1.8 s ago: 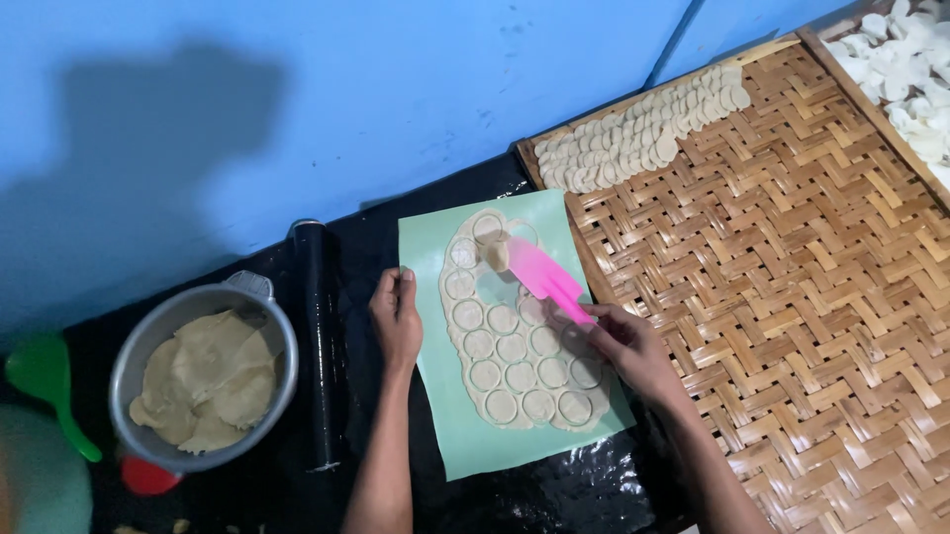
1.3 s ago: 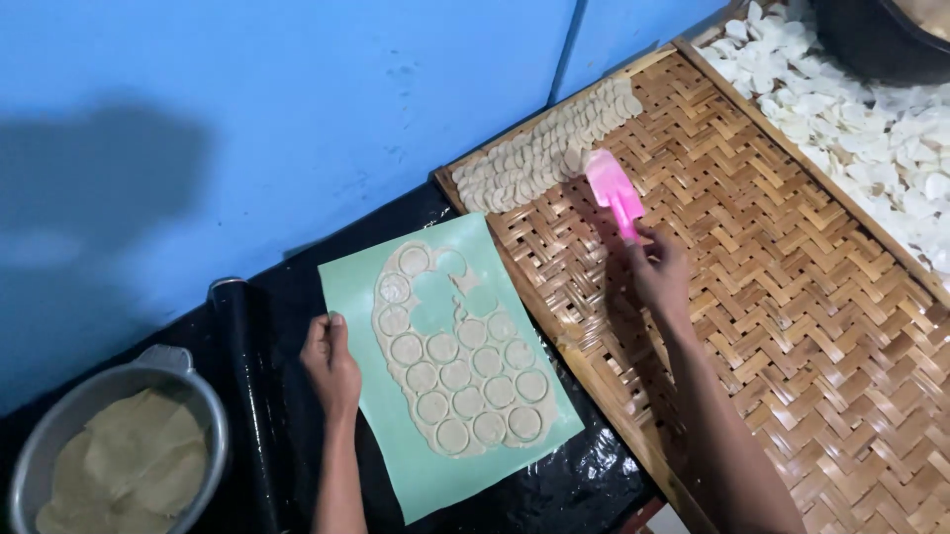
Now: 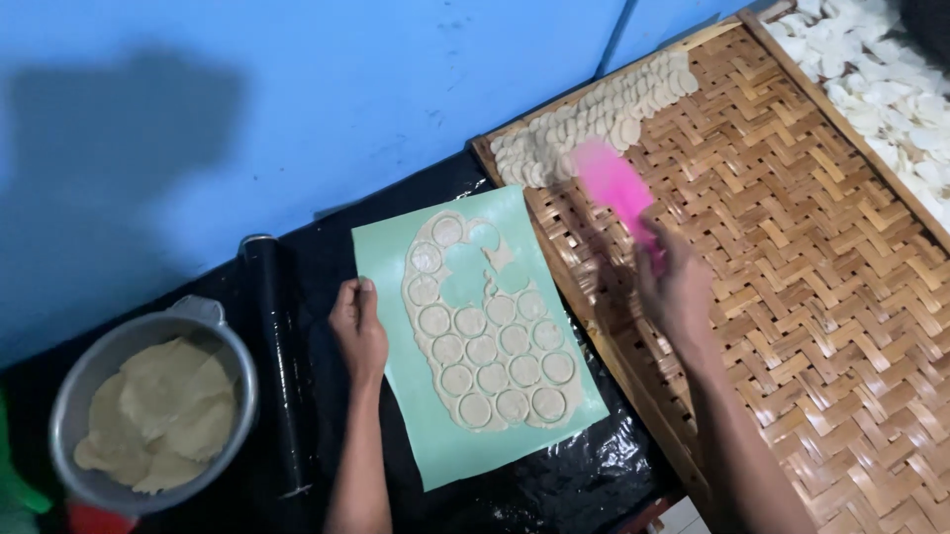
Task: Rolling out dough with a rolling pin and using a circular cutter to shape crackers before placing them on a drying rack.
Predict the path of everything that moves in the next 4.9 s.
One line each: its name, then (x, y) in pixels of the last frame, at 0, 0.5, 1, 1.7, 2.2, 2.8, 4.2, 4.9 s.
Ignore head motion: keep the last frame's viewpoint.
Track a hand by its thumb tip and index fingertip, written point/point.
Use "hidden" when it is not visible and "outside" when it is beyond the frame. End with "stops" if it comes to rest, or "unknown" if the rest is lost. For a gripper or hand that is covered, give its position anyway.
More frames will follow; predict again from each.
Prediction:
pink plastic spatula: (617, 191) (516, 263) (543, 249) (512, 251) (510, 250) (541, 239) (684, 158) (486, 294)
round dough cutout: (447, 230) (447, 230) (447, 230) (447, 230) (447, 230) (486, 213) (639, 127) (624, 133)
left hand: (366, 283)/(376, 289) (378, 282)/(387, 280) (380, 282)/(388, 278) (386, 282)/(390, 285) (387, 283)/(392, 287) (382, 283)/(389, 287) (369, 285)/(382, 287) (369, 282)/(380, 288)
right hand: (644, 249)/(649, 219) (557, 321)/(550, 286) (565, 309)/(567, 278) (545, 296)/(545, 271) (548, 293)/(546, 272) (580, 292)/(572, 276) (695, 216)/(703, 193) (536, 349)/(521, 311)

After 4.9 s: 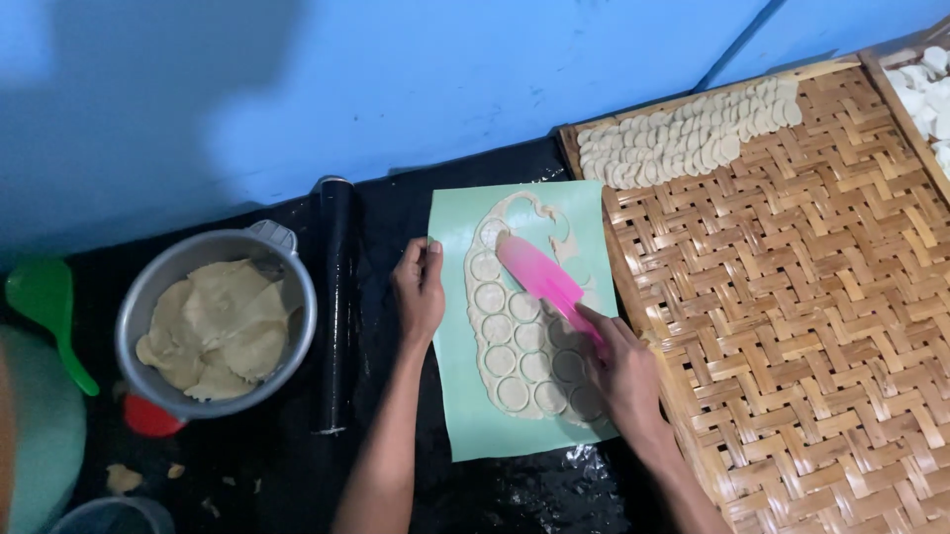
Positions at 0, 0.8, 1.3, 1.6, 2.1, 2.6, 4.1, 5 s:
pink plastic spatula: (546, 282) (566, 269) (559, 264) (561, 268) (567, 247) (562, 246) (550, 279) (552, 260)
right hand: (585, 347)/(579, 306) (595, 333)/(597, 302) (588, 328)/(589, 296) (592, 331)/(594, 300) (599, 307)/(601, 277) (599, 311)/(597, 276) (589, 326)/(588, 300) (578, 306)/(584, 289)

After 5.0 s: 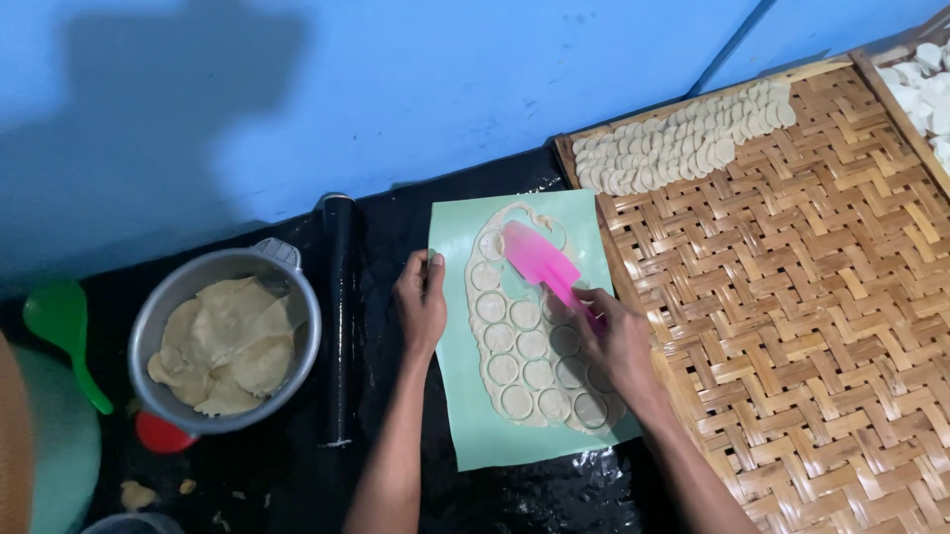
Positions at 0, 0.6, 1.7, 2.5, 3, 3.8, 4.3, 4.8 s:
pink plastic spatula: (546, 266) (553, 271) (759, 166) (689, 218) (545, 295) (573, 280) (533, 291) (566, 256)
round dough cutout: (493, 245) (507, 249) (737, 132) (723, 136) stops
right hand: (574, 310)/(579, 293) (592, 321)/(586, 308) (764, 208)/(771, 207) (707, 276)/(717, 256) (590, 348)/(585, 317) (600, 336)/(603, 311) (576, 342)/(574, 314) (600, 301)/(605, 285)

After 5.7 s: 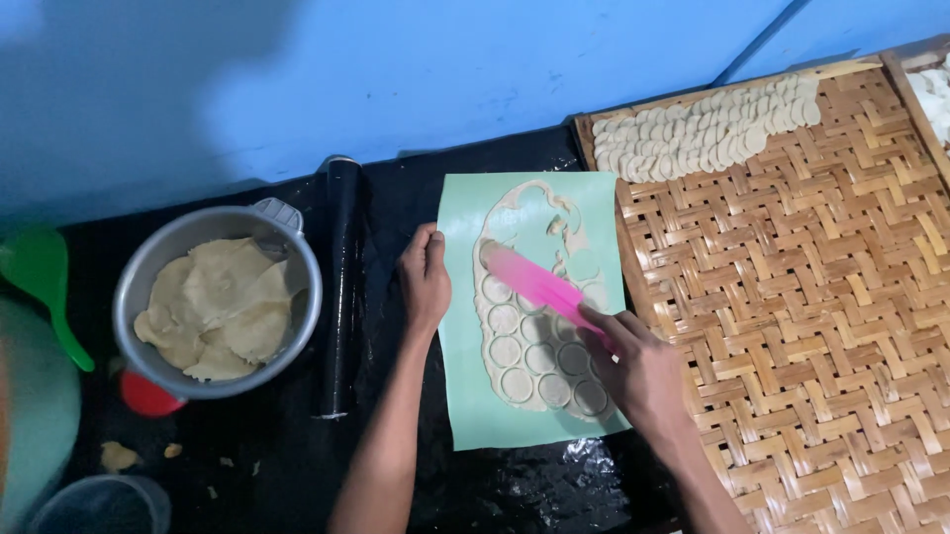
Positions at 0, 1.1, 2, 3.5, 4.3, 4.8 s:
pink plastic spatula: (540, 286) (564, 268) (553, 271) (722, 225) (801, 177) (816, 178)
round dough cutout: (491, 258) (491, 258) (491, 258) (691, 188) (768, 139) (764, 140)
right hand: (584, 338)/(583, 308) (599, 319)/(600, 292) (589, 309)/(593, 289) (734, 282)/(735, 270) (800, 220)/(810, 215) (807, 239)/(822, 217)

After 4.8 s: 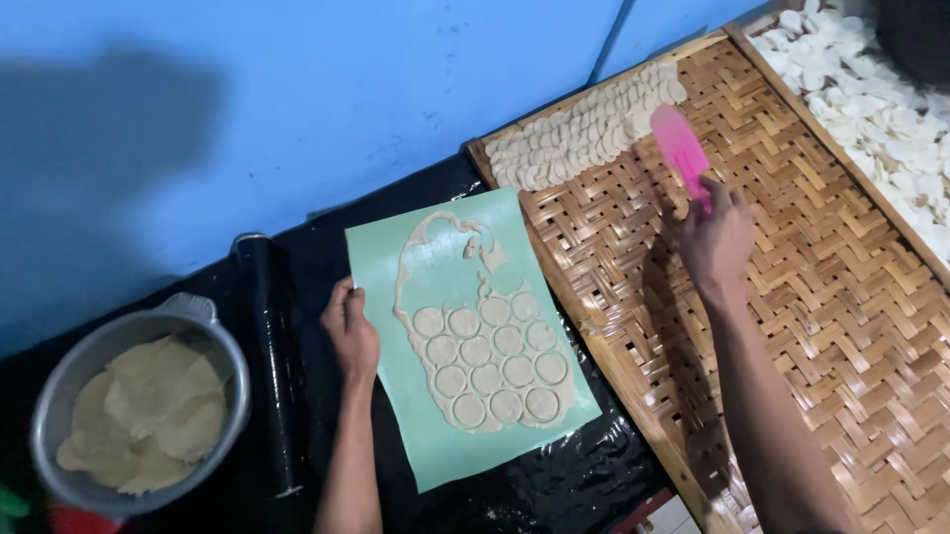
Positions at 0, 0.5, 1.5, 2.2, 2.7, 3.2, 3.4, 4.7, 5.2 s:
pink plastic spatula: (683, 151) (523, 312) (511, 319) (599, 228) (690, 139) (693, 149) (701, 148) (475, 314) (477, 310)
round dough cutout: (463, 322) (463, 322) (463, 322) (557, 204) (665, 106) (646, 120) stops
right hand: (692, 206)/(698, 184) (568, 354)/(567, 326) (554, 351)/(553, 326) (630, 278)/(628, 268) (699, 180)/(705, 172) (705, 185)/(715, 174) (717, 183)/(724, 171) (515, 346)/(512, 322) (526, 339)/(519, 316)

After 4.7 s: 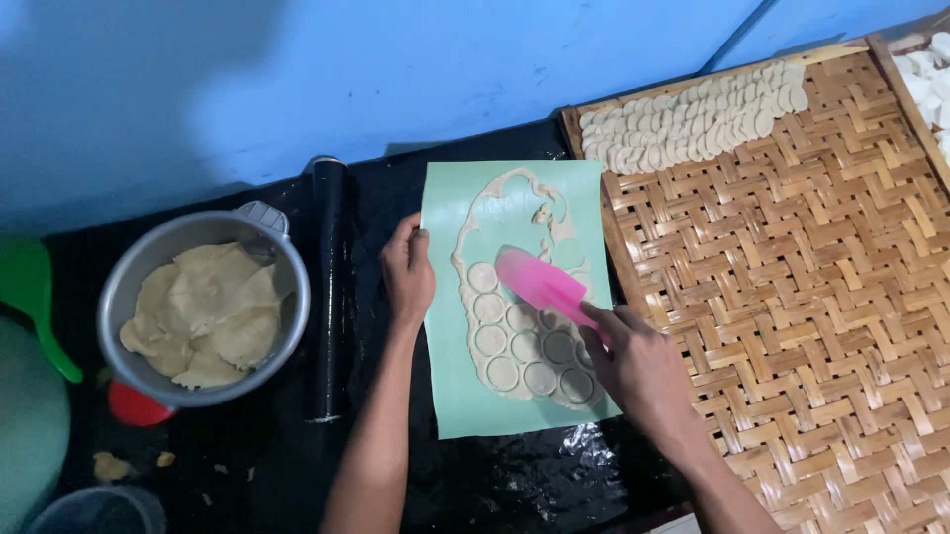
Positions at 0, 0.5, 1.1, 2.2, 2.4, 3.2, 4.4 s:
pink plastic spatula: (548, 289) (545, 286) (544, 285) (606, 269) (603, 275) (580, 271) (837, 158)
round dough cutout: (481, 277) (481, 277) (484, 276) (534, 250) (534, 250) (538, 246) (802, 122)
right hand: (583, 332)/(584, 307) (589, 327)/(586, 302) (586, 323)/(583, 299) (635, 317)/(642, 297) (632, 322)/(639, 300) (620, 321)/(615, 307) (831, 209)/(849, 191)

